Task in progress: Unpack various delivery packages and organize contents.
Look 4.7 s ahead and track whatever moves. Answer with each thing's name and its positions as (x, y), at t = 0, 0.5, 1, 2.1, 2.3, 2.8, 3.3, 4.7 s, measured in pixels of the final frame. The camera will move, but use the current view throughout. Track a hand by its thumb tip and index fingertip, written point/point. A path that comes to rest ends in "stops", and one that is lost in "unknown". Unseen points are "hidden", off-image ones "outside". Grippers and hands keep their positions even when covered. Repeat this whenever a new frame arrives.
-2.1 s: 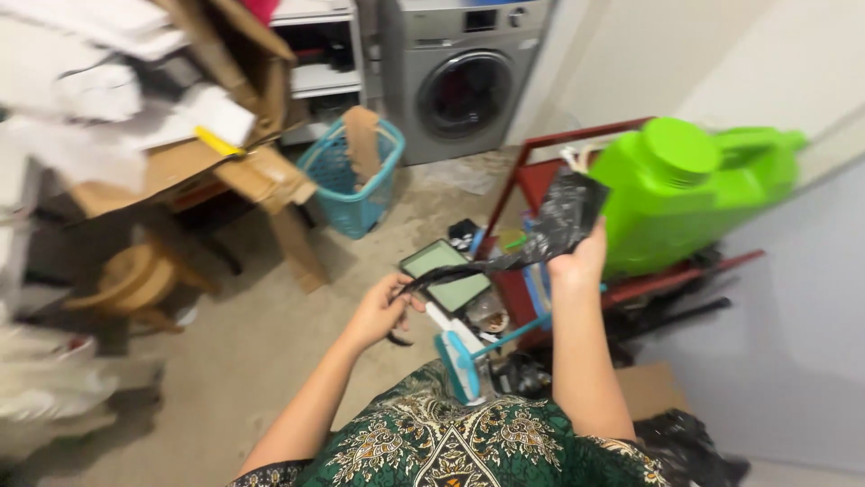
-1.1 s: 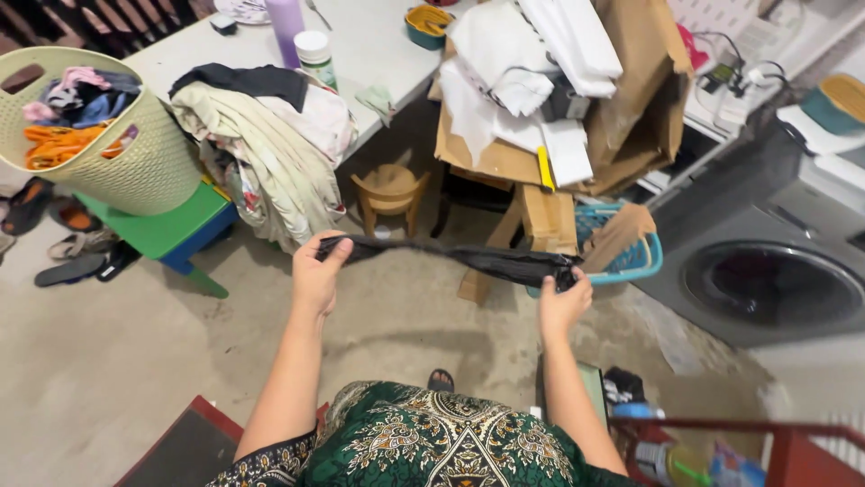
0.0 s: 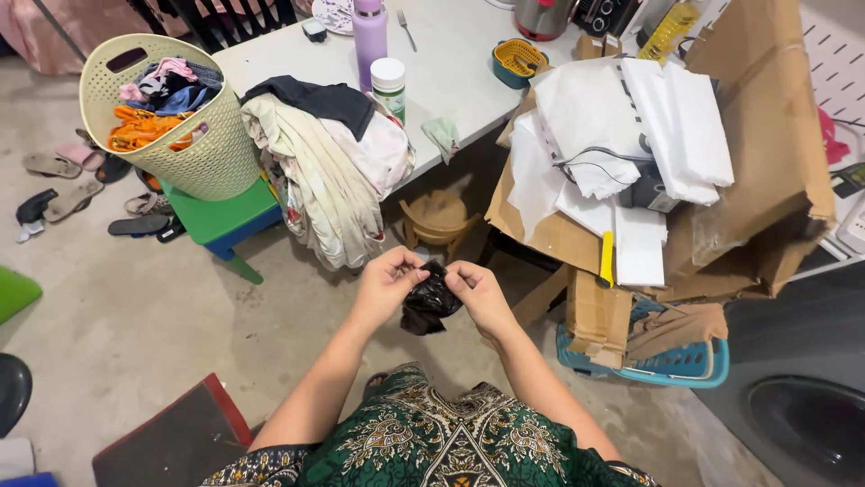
black plastic trash bag: (428, 299) (436, 281) (411, 314) (394, 302) (391, 303) (384, 291) (367, 291) (401, 275)
left hand: (424, 273)/(424, 267) (433, 293)/(424, 275) (405, 302)/(390, 286) (402, 304)/(374, 264) (349, 301)/(344, 287) (348, 288)/(349, 278) (303, 278)/(304, 272) (311, 282)/(305, 274)
right hand: (443, 280)/(447, 287) (444, 266)/(445, 270) (438, 264)/(441, 269) (415, 255)/(409, 262) (430, 251)/(430, 260) (435, 251)/(435, 254) (424, 295)/(421, 282) (497, 239)/(485, 237)

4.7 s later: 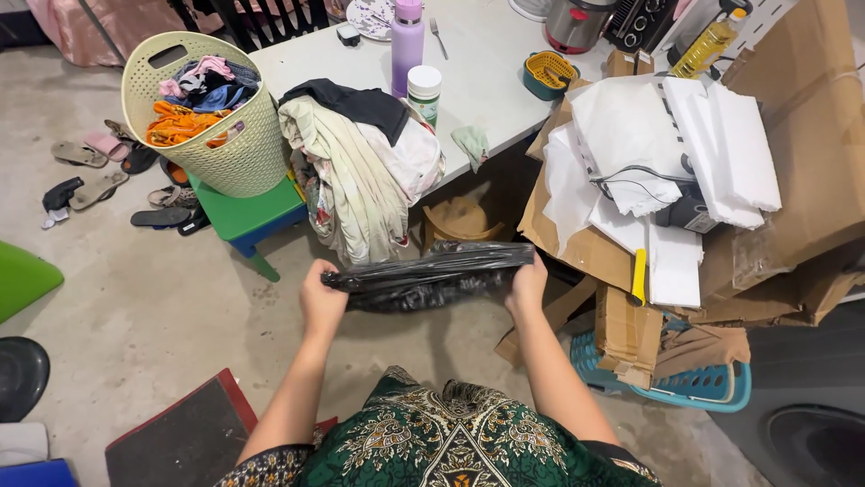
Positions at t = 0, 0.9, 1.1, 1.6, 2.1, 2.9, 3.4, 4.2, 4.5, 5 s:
black plastic trash bag: (430, 277) (440, 249) (473, 178) (451, 220) (429, 320) (493, 220) (498, 220) (517, 193) (522, 191) (512, 170)
pair of white foam strips: (726, 149) (726, 149) (726, 149) (726, 149) (726, 149) (723, 136) (659, 161) (683, 164) (706, 176) (693, 161)
left hand: (340, 279)/(334, 271) (368, 223)/(372, 211) (358, 168)/(350, 165) (369, 177)/(374, 157) (412, 256)/(418, 250) (448, 155)/(460, 162) (518, 153)/(511, 148) (609, 169)/(603, 154) (542, 125)/(546, 131) (522, 103)/(525, 115)
right hand: (528, 246)/(515, 243) (544, 249)/(541, 241) (618, 207)/(639, 202) (545, 232)/(547, 229) (475, 314)/(481, 310) (633, 192)/(646, 223) (626, 202)/(655, 209) (691, 213)/(688, 221) (701, 220)/(707, 229) (689, 203)/(710, 209)

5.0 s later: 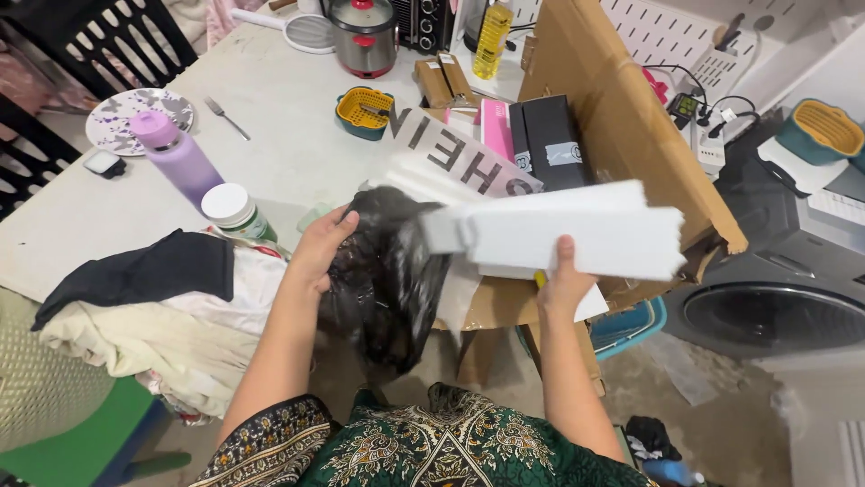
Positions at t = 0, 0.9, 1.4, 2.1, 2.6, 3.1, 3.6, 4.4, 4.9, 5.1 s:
black plastic trash bag: (381, 281) (344, 296) (306, 271) (304, 284) (322, 281) (325, 271) (328, 273) (296, 283) (300, 298) (298, 314)
pair of white foam strips: (554, 233) (405, 256) (393, 268) (376, 296) (390, 289) (397, 283) (402, 280) (411, 311) hidden hidden
frosted SHEIN bag: (453, 169) (453, 169) (453, 169) (453, 169) (453, 169) (432, 185) (466, 141) (452, 280) (407, 348) (405, 346)
left hand: (353, 210)/(363, 210) (336, 237)/(353, 222) (364, 298)/(368, 267) (326, 288)/(320, 237) (290, 246)/(297, 210) (298, 233)/(298, 206) (316, 218)/(312, 188) (376, 235)/(359, 194) (408, 268)/(414, 232) (373, 256)/(372, 223)
right hand: (563, 239)/(580, 226) (394, 267)/(403, 253) (378, 275)/(376, 260) (395, 301)/(410, 289) (431, 281)/(456, 277) (460, 239)/(468, 181) (482, 213)/(497, 171) (438, 321)/(407, 277) (375, 288)/(363, 276) (365, 313)/(367, 298)

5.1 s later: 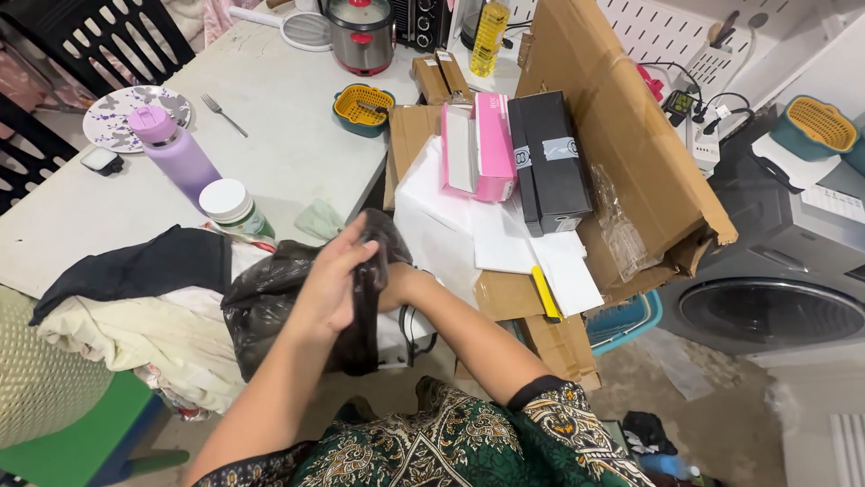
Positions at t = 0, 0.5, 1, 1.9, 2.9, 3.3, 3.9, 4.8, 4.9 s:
black plastic trash bag: (297, 304) (332, 332) (348, 318) (342, 305) (355, 334) (317, 314) (317, 291) (337, 283) (347, 278)
frosted SHEIN bag: (403, 335) (426, 334) (410, 323) (429, 327) (397, 328) (359, 307) (354, 259) (366, 254) (374, 252)
black box with gray band: (549, 160) (549, 160) (546, 153) (480, 153) (360, 198) (296, 188) (292, 189) (296, 180) (298, 180)
pink box: (478, 147) (478, 147) (478, 147) (478, 147) (478, 128) (386, 95) (324, 151) (334, 143) (343, 152)
left hand: (371, 247)/(371, 216) (380, 261)/(385, 238) (337, 249)/(339, 222) (393, 225)/(410, 225) (352, 236)/(371, 242) (289, 223)/(321, 233) (293, 211)/(322, 230) (307, 194)/(324, 204) (322, 202)/(334, 210)
right hand: (363, 306)/(365, 291) (376, 300)/(374, 291) (514, 220)/(587, 182) (533, 214)/(522, 211) (483, 165)/(521, 157) (427, 150)/(420, 154) (360, 163)/(356, 169) (366, 149)/(371, 136) (409, 153)/(415, 140)

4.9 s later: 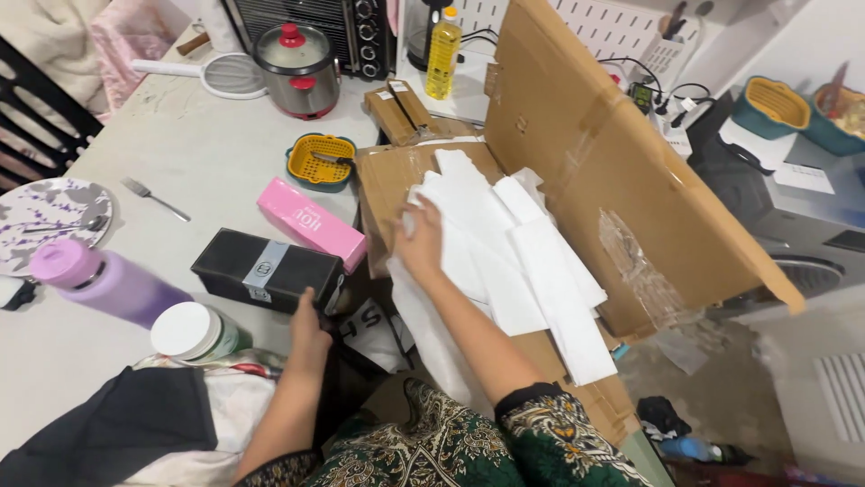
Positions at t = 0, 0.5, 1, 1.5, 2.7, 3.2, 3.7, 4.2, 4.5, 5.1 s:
black plastic trash bag: (349, 365) (399, 383) (401, 477) outside outside outside outside outside outside outside
frosted SHEIN bag: (374, 331) (390, 354) (415, 390) hidden outside (486, 462) (487, 477) (482, 486) outside (485, 482)
flat white foam strip: (562, 300) (594, 298) (690, 300) (463, 437) outside (479, 471) outside outside outside outside
yellow utility knife: (584, 371) (584, 371) (584, 371) (584, 371) (526, 327) (391, 469) outside outside outside outside
thick white foam bar: (519, 202) (519, 202) (519, 202) (519, 202) (519, 202) (519, 202) (539, 216) (461, 371) (421, 388) hidden
triangular white foam sheet: (476, 223) (476, 223) (476, 223) (476, 223) (476, 223) (476, 223) (476, 223) (476, 223) (476, 223) (493, 210)
left hand: (301, 286)/(315, 288) (386, 322)/(381, 301) (365, 399)/(340, 366) outside/(359, 422) (396, 445)/(389, 396) (387, 425)/(403, 387) (359, 442)/(372, 385) (331, 462)/(344, 406) (392, 449)/(406, 396) (358, 447)/(372, 393)
right hand: (398, 222)/(402, 206) (533, 269)/(560, 229) (630, 245)/(639, 226) (435, 406)/(439, 377) (539, 345)/(534, 329) (473, 357)/(460, 342) (563, 274)/(586, 246) (574, 407)/(547, 380) (476, 449)/(446, 436) (540, 283)/(565, 259)

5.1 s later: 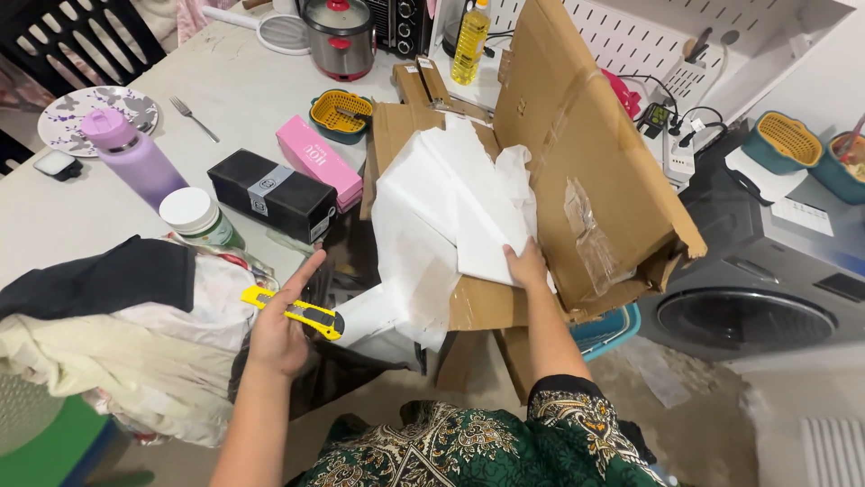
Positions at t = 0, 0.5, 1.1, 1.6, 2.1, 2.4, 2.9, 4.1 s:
black plastic trash bag: (331, 365) (330, 359) (315, 378) (315, 369) (306, 359) (313, 355) (312, 351) (320, 349)
frosted SHEIN bag: (392, 348) (394, 346) (391, 352) (391, 342) (408, 345) (420, 347) (416, 334) (427, 345)
yellow utility knife: (295, 311) (296, 297) (284, 312) (303, 299) (340, 294) (358, 299) (351, 302) (370, 311)
triangular white foam sheet: (480, 183) (488, 161) (423, 240) (378, 252) (409, 253) (426, 259) (403, 249) (402, 251)
left hand: (296, 284)/(319, 258) (297, 270)/(318, 246) (290, 289)/(302, 255) (303, 275)/(262, 268) (336, 272)/(340, 268) (354, 280)/(352, 272) (342, 283)/(334, 275) (362, 288)/(355, 281)
right hand: (503, 248)/(531, 233) (527, 241)/(527, 239) (562, 309)/(553, 302) (497, 312)/(489, 290) (493, 263)/(490, 259) (523, 245)/(502, 246) (540, 245)/(534, 239) (489, 257)/(510, 241)

